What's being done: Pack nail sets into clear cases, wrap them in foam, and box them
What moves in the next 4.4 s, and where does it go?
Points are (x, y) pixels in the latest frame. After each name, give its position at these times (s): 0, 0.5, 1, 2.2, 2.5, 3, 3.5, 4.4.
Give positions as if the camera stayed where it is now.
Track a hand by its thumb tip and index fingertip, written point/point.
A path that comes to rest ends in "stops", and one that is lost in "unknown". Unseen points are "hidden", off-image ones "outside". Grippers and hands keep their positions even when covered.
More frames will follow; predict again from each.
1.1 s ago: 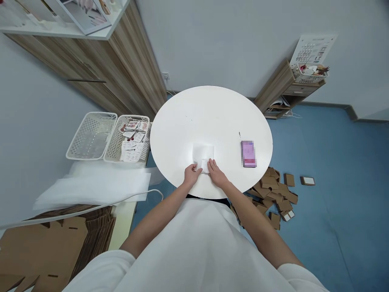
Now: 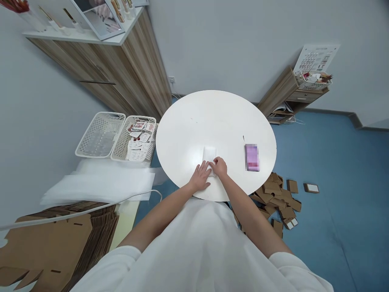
white foam-wrapped nail case: (209, 157) (210, 158) (210, 160) (208, 169) (208, 170) (207, 169) (208, 170) (194, 159)
left hand: (210, 184)/(211, 171) (205, 180)/(213, 167) (203, 179)/(210, 167) (203, 169)/(199, 165) (201, 176)/(204, 167) (200, 175)/(206, 167) (200, 176)/(197, 170) (189, 163)/(187, 159)
right hand: (211, 162)/(214, 162) (214, 177)/(209, 166) (213, 176)/(208, 170) (215, 175)/(220, 166) (215, 183)/(211, 172) (213, 183)/(210, 170) (221, 182)/(222, 175) (201, 162)/(201, 159)

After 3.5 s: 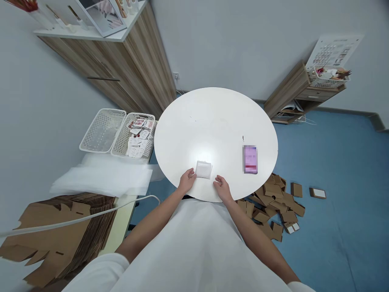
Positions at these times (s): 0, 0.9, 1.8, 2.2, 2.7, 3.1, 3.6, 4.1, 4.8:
white foam-wrapped nail case: (204, 170) (191, 158) (169, 138) stops
brown cardboard mailer box: (52, 235) (52, 235) (52, 235) (52, 235) (52, 235) (52, 235) (52, 235) (52, 235) (65, 230)
left hand: (195, 175)/(193, 169) (184, 161)/(183, 157) (165, 150)/(163, 140) (164, 151)/(162, 141) (166, 153)/(165, 146) (169, 167)/(170, 160) (160, 187)/(162, 180) (60, 272)/(42, 281) (41, 277)/(25, 279)
right hand: (215, 182)/(217, 176) (197, 162)/(197, 158) (168, 148)/(177, 138) (171, 149)/(181, 140) (181, 158)/(183, 154) (191, 175)/(190, 171) (170, 185)/(171, 183) (120, 208)/(117, 203) (88, 216)/(80, 203)

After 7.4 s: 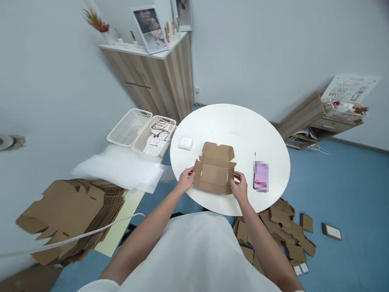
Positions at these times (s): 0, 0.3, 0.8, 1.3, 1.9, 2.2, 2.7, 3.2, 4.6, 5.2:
left hand: (194, 174)/(197, 168) (200, 172)/(198, 165) (198, 174)/(189, 167) (199, 179)/(191, 169) (197, 178)/(188, 170) (198, 177)/(193, 170) (198, 174)/(194, 172) (194, 177)/(193, 172) (198, 175)/(198, 175) (202, 174)/(199, 165)
right hand: (232, 179)/(234, 173) (232, 182)/(235, 175) (229, 184)/(240, 177) (235, 171)/(236, 164) (230, 176)/(228, 166) (223, 177)/(229, 168) (213, 192)/(224, 170) (214, 190)/(223, 170) (214, 196)/(218, 171) unknown

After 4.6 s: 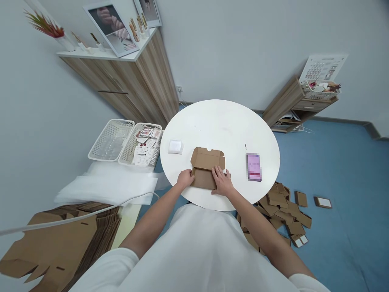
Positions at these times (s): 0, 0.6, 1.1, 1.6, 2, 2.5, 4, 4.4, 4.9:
brown cardboard mailer box: (207, 169) (207, 166) (207, 165) (209, 165) (209, 164) (210, 163) (216, 161) stops
left hand: (192, 176)/(192, 176) (196, 175)/(191, 166) (201, 187)/(203, 164) (205, 186)/(205, 164) (207, 186)/(205, 164) (206, 181)/(202, 165) (199, 177)/(193, 169) (167, 151)/(162, 149) (173, 150)/(173, 148)

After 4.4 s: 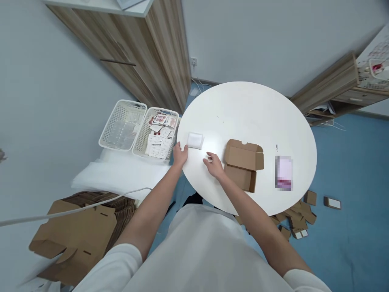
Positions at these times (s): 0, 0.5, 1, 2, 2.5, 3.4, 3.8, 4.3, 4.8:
white foam-wrapped nail case: (195, 140) (195, 144) (228, 166) (250, 189) (250, 188) (250, 188) (250, 188) (250, 188) hidden
brown cardboard mailer box: (243, 165) (243, 165) (243, 165) (243, 165) (240, 164) (241, 160) (240, 169) (239, 177) (237, 176)
left hand: (186, 146)/(180, 142) (192, 144)/(192, 142) (220, 166)/(219, 159) (230, 177)/(229, 168) (227, 177)/(224, 171) (223, 144)/(227, 148) (213, 150)/(225, 152) (226, 163)/(228, 166) (227, 172)/(226, 166)
right hand: (205, 160)/(207, 153) (201, 148)/(202, 145) (235, 172)/(237, 167) (253, 185)/(250, 178) (252, 185)/(251, 179) (273, 155)/(260, 153) (267, 177)/(259, 163) (268, 176)/(258, 172) (260, 180)/(255, 174)

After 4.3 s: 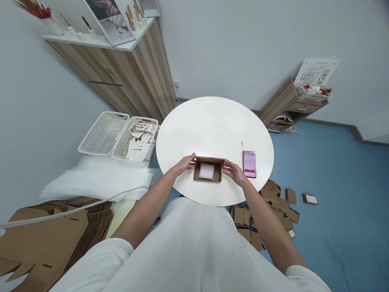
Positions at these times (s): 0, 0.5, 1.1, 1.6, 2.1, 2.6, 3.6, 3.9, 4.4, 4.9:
left hand: (195, 154)/(199, 160) (197, 163)/(198, 160) (197, 174)/(195, 169) (195, 178)/(195, 170) (199, 166)/(198, 171) (198, 163)/(200, 161) (195, 162)/(200, 154) (195, 157)/(199, 157) (199, 164)/(197, 161) (198, 169)/(197, 160)
right hand: (230, 163)/(223, 161) (225, 167)/(222, 164) (220, 178)/(220, 175) (219, 182)/(220, 176) (223, 169)/(223, 171) (226, 166)/(224, 161) (227, 163)/(223, 156) (227, 165)/(223, 158) (225, 167)/(224, 164) (222, 172)/(222, 167)

